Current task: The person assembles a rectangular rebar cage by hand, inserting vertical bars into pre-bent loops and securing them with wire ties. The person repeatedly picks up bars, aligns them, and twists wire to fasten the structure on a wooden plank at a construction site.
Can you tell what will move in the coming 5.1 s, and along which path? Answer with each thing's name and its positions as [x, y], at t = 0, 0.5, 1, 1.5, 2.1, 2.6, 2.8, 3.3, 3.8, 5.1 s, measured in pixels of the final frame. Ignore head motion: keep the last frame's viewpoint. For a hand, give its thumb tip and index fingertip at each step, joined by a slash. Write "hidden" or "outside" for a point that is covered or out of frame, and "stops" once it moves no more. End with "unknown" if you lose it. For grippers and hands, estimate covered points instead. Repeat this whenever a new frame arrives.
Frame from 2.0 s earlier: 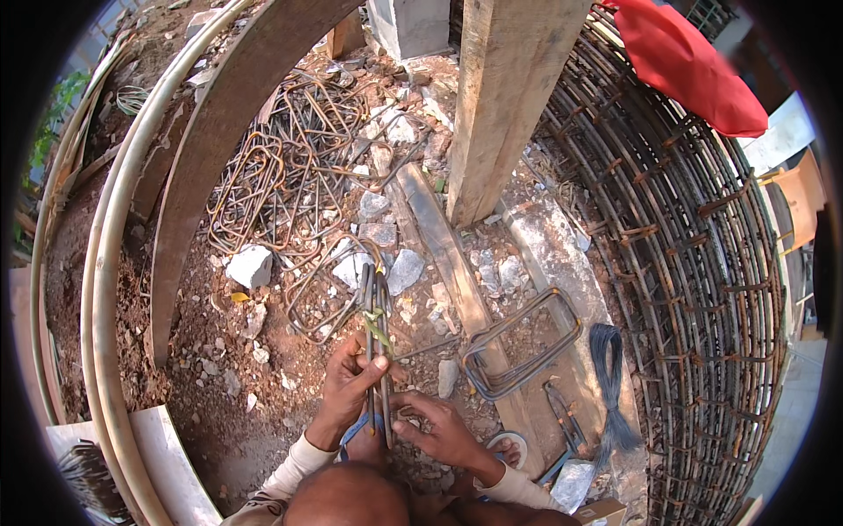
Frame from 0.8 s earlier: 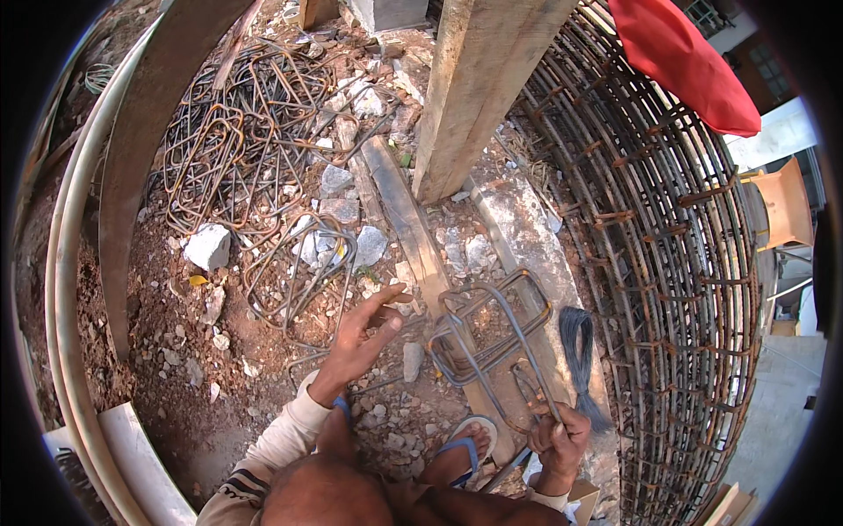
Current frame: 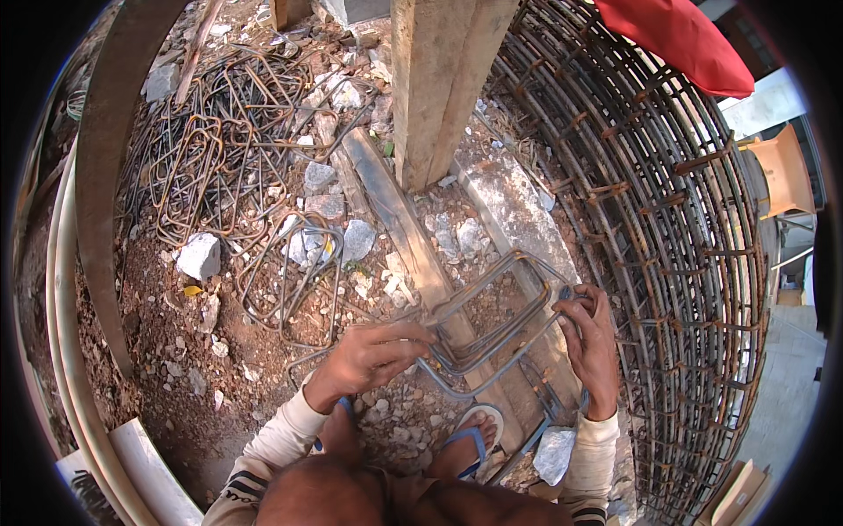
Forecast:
rectangular rebar stirrup: [493, 329] [488, 319] [485, 315] [475, 315] [481, 313] hidden hidden hidden hidden hidden
rectangular rebar stirrup: [300, 281] [300, 281] [300, 281] [300, 281] [303, 274] [444, 294] [450, 320] [493, 318] [487, 319] hidden
rectangular rebar stirrup: [282, 274] [282, 274] [282, 274] [282, 274] [282, 274] [282, 274] [282, 274] [282, 274] [282, 274] [381, 319]
left hand: [411, 364]/[422, 352] [447, 376]/[437, 387] [461, 373]/[447, 389] [456, 371]/[439, 384] [296, 305]/[303, 302] [401, 366]/[421, 346] [383, 336]/[411, 308] [427, 339]/[440, 312] [429, 339]/[437, 315] [343, 355]/[351, 338]
right hand: [563, 322]/[561, 308] [539, 271]/[537, 255] [512, 267]/[508, 256] [515, 271]/[512, 247] [516, 300]/[521, 271] [513, 322]/[495, 295] [517, 357]/[510, 328] [533, 358]/[511, 345] [527, 352]/[511, 339] [533, 317]/[506, 297]

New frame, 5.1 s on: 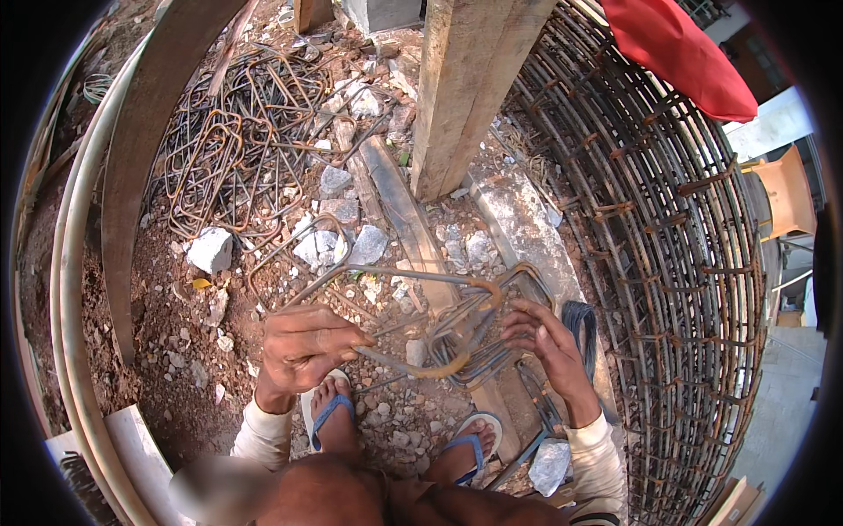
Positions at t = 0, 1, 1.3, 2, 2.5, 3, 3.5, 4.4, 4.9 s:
rectangular rebar stirrup: [395, 320] [489, 328] [488, 325] [492, 326] hidden hidden hidden hidden hidden
rectangular rebar stirrup: [298, 263] [298, 263] [298, 263] [312, 238] [390, 271] [423, 340] [495, 344] [477, 338] [484, 330]
left hand: [356, 353]/[365, 336] [444, 325]/[466, 318] [449, 307]/[466, 296] [306, 253]/[304, 242] [309, 278]/[340, 272] [389, 291]/[398, 263] [442, 373]/[433, 369] [449, 370]/[438, 408] [450, 376]/[438, 416]
right hand: [538, 326]/[512, 307] [487, 379]/[493, 389] [491, 370]/[499, 381] [541, 353]/[543, 367] [457, 346]/[462, 298] [483, 398]/[467, 373] [559, 328]/[527, 309] [495, 302]/[468, 288] [492, 467]/[478, 441]

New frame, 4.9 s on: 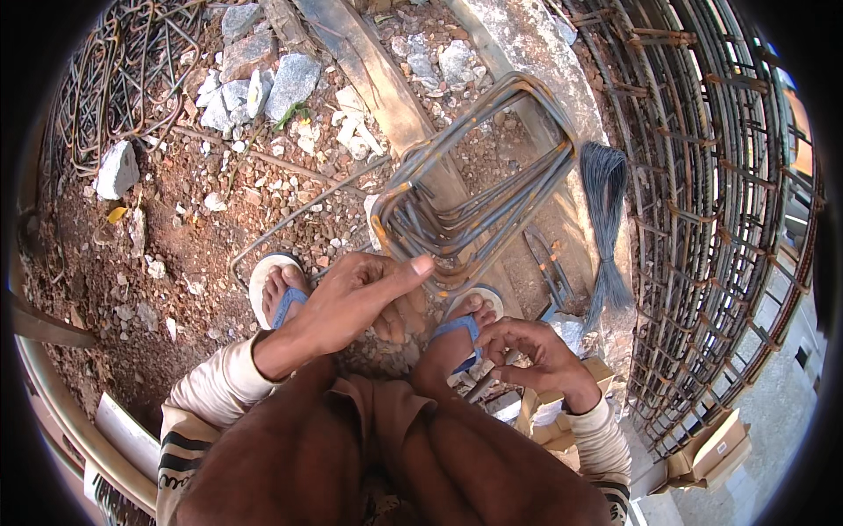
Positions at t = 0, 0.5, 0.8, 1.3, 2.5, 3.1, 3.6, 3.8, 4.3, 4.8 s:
rusty rebar stirrup: hidden hidden hidden [113, 110] [148, 167] [297, 250] [399, 415] [413, 389] [516, 151] [491, 171]
left hand: [426, 257]/[415, 313] [401, 258]/[399, 319] [341, 245]/[342, 289] [169, 141]/[169, 145] [93, 213]/[115, 208] [132, 325]/[223, 333] [231, 419]/[274, 357] [258, 386]/[266, 332] [418, 142]/[484, 99] [434, 165]/[474, 97]
right hand: [494, 376]/[475, 342] [539, 347]/[540, 268] [481, 350]/[472, 305] [470, 318]/[465, 294] [468, 314]/[468, 292] [522, 313]/[519, 284] [603, 427]/[533, 349] [536, 456]/[516, 433] [477, 318]/[458, 299] [463, 298]/[452, 273]

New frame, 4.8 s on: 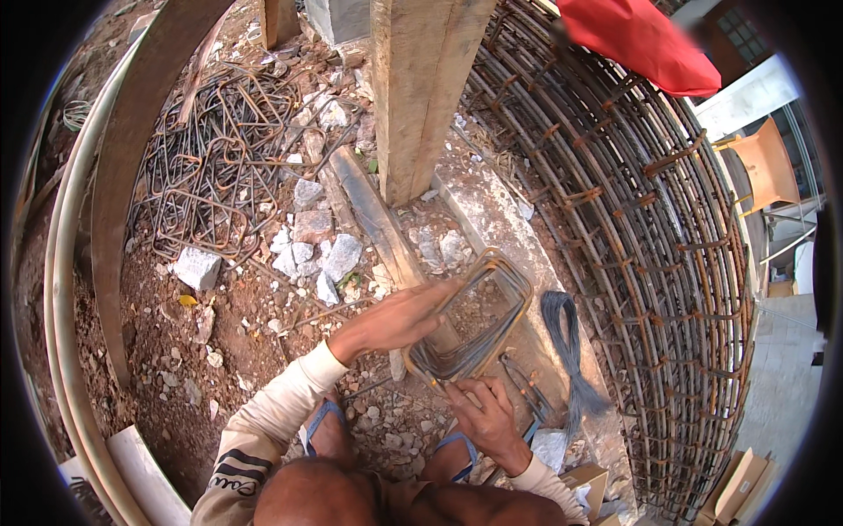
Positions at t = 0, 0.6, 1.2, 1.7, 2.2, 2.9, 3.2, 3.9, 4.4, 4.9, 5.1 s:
rusty rebar stirrup: [332, 339] [332, 339] [339, 333] [356, 333] [366, 326] [500, 297] [498, 314] [488, 314] [481, 323] [494, 325] hidden
left hand: [436, 321]/[459, 278] [439, 320]/[462, 284] [321, 312]/[318, 300] [342, 363]/[343, 302] [348, 365]/[380, 284] [461, 322]/[562, 303] [476, 335]/[547, 364] [444, 325]/[497, 369] [444, 328]/[495, 368] [502, 357]/[477, 305] [474, 349]/[466, 329]
right hand: [456, 406]/[448, 387] [457, 404]/[450, 385] [450, 404]/[453, 384] [485, 394]/[491, 374] [495, 385]/[501, 361] [488, 425]/[508, 364] [534, 379]/[535, 369] [477, 375]/[471, 369] [473, 376]/[466, 384] [451, 369]/[446, 380] [455, 364]/[445, 371]

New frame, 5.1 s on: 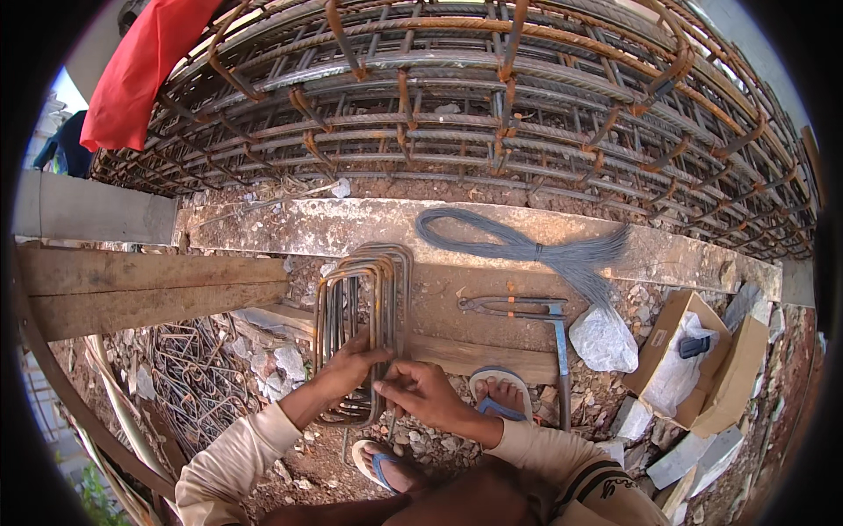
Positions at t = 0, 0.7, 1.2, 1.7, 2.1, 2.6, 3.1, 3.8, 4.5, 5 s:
stack of rebar stirrups: [362, 331] [358, 330] [357, 332] [363, 327] [362, 327] [364, 329] [367, 328] [366, 327] [355, 338] [342, 355]
left hand: [390, 351]/[390, 330] [371, 362]/[375, 339] [368, 363]/[370, 341] [373, 364]/[375, 341] [373, 364]/[372, 340] [372, 363]/[374, 339] [371, 364]/[375, 346] [373, 365]/[375, 344] [405, 351]/[386, 326] [244, 386]/[240, 391]
right hand: [383, 380]/[390, 386] [394, 300]/[382, 294] [395, 301]/[383, 296] [400, 302]/[386, 297] [397, 312]/[386, 295] [387, 328]/[387, 294] [380, 338]/[391, 289] [372, 345]/[409, 286] [398, 324]/[421, 283] [469, 289]/[477, 268]

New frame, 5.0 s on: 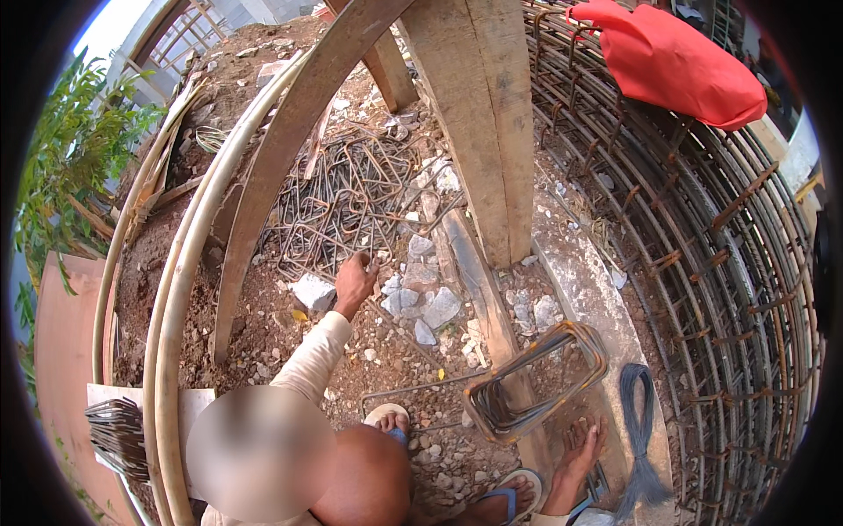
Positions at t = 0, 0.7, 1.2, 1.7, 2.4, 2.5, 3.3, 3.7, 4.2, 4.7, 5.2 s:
rusty rebar stirrup: [358, 243] [381, 266] [582, 367] [563, 360] [557, 380] [556, 381] [541, 383] [540, 377] [541, 384] stops
left hand: [379, 264]/[368, 260] [369, 336]/[372, 327] [471, 407]/[488, 381] [478, 362]/[491, 385] [472, 438]/[507, 436] [471, 438]/[506, 436] [482, 439]/[503, 431] [490, 436]/[506, 430] [480, 336]/[483, 322] [375, 240]/[358, 226] [367, 226]/[365, 209]
right hand: [595, 426]/[602, 417] [597, 433]/[614, 420] [610, 385]/[637, 352] [619, 379]/[626, 360] [605, 382]/[602, 381] [602, 383]/[600, 384] [586, 382]/[594, 395] [588, 378]/[597, 391] [627, 381]/[623, 398] [637, 420]/[630, 432] [619, 427]/[615, 436]

